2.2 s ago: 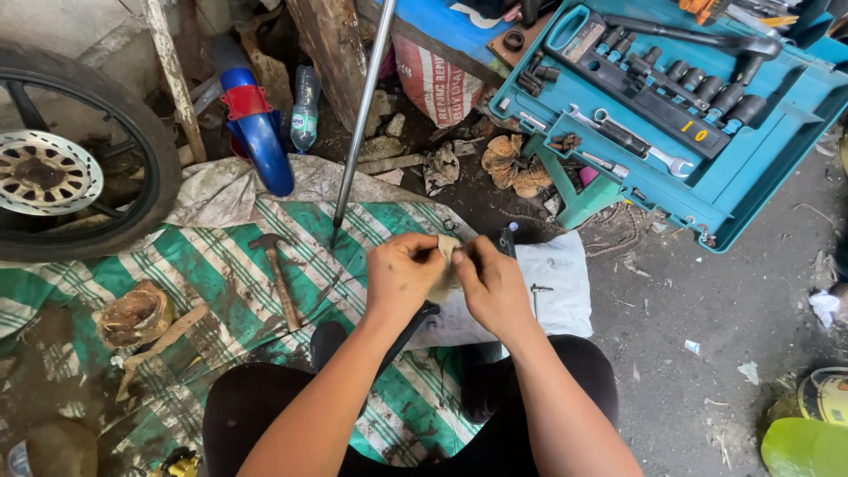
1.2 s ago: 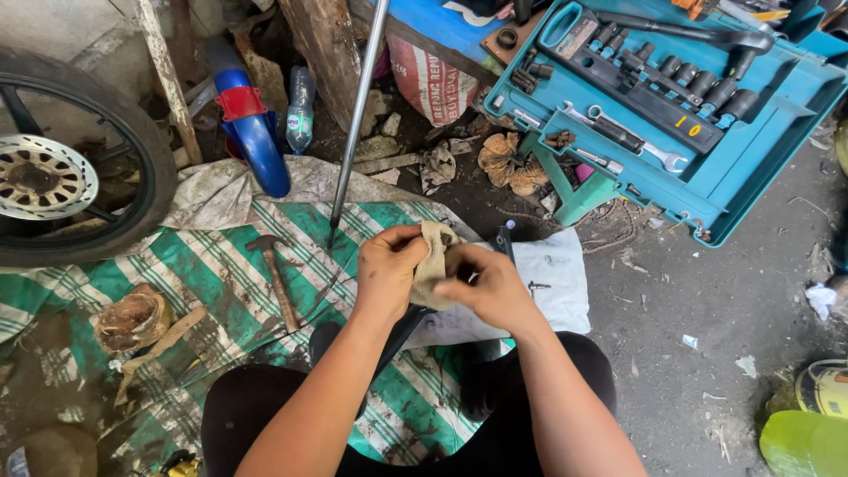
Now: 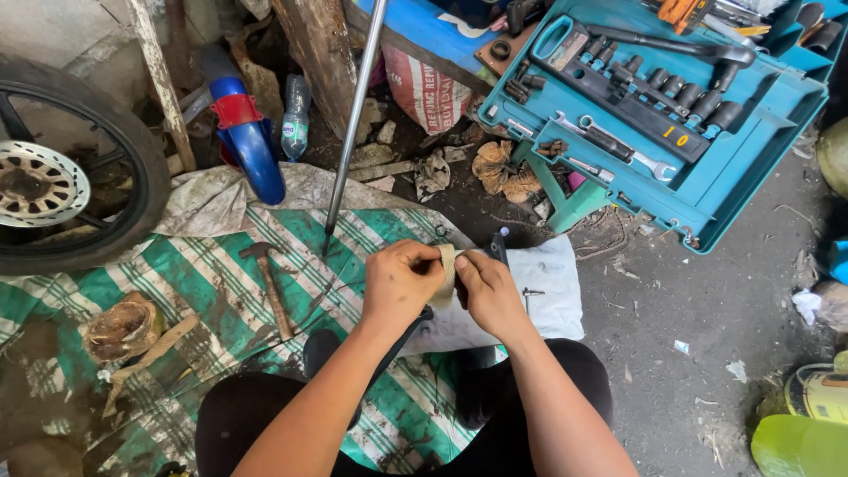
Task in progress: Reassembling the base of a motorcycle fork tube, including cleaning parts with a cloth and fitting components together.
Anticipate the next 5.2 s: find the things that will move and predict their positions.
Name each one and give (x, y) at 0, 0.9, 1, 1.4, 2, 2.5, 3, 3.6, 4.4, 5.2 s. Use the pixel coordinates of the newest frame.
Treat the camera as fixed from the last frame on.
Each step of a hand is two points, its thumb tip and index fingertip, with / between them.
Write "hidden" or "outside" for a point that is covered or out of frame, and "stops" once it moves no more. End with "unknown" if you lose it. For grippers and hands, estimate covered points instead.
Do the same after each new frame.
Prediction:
beige cleaning cloth: (445, 273) (439, 272) (443, 274) (439, 285) (441, 285) (443, 284) (435, 282) (432, 286) (432, 282) (424, 294)
left hand: (433, 262)/(438, 252) (428, 259)/(433, 249) (431, 260)/(436, 249) (431, 258)/(437, 248) (427, 260)/(430, 249) (434, 268)/(440, 258) (426, 265)/(430, 256) (423, 266)/(425, 257) (421, 255)/(424, 243) (427, 262)/(431, 253)
right hand: (460, 259)/(451, 285) (452, 261)/(446, 268) (456, 259)/(448, 268) (459, 254)/(447, 262) (457, 263)/(454, 255) (461, 263)/(453, 274) (450, 261)/(450, 279) (447, 260)/(436, 281) (441, 272)/(452, 259) (451, 266)/(454, 268)

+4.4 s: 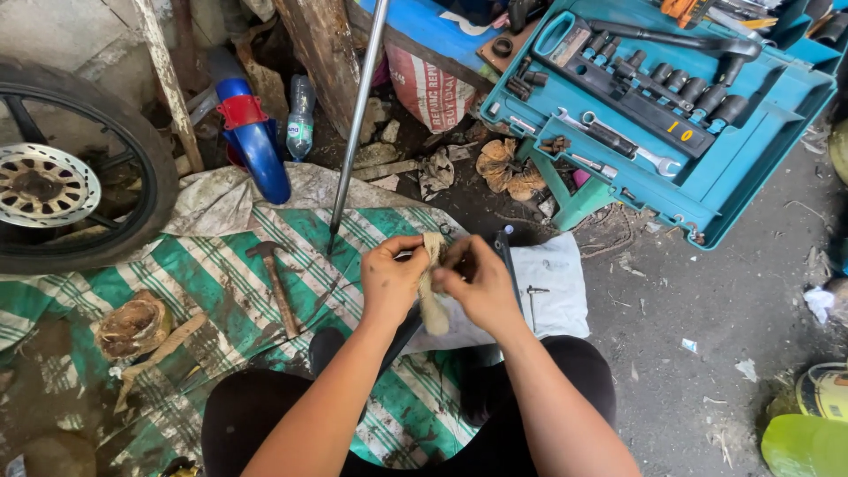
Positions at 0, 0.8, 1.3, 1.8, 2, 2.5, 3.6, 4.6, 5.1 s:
beige cleaning cloth: (431, 282) (423, 294) (422, 298) (422, 295) (420, 297) (419, 294) (416, 296) (409, 287) (418, 296)
left hand: (419, 256)/(422, 243) (426, 263)/(429, 253) (430, 266)/(433, 258) (430, 267)/(434, 259) (429, 266)/(433, 258) (429, 264)/(433, 254) (427, 265)/(430, 255) (406, 259)/(416, 249) (416, 292)/(426, 275)
right hand: (440, 273)/(450, 259) (449, 267)/(452, 268) (454, 259)/(451, 281) (449, 262)/(454, 283) (446, 270)/(453, 274) (447, 268)/(451, 275) (445, 271)/(445, 273) (468, 260)/(457, 271) (475, 257)/(461, 261)

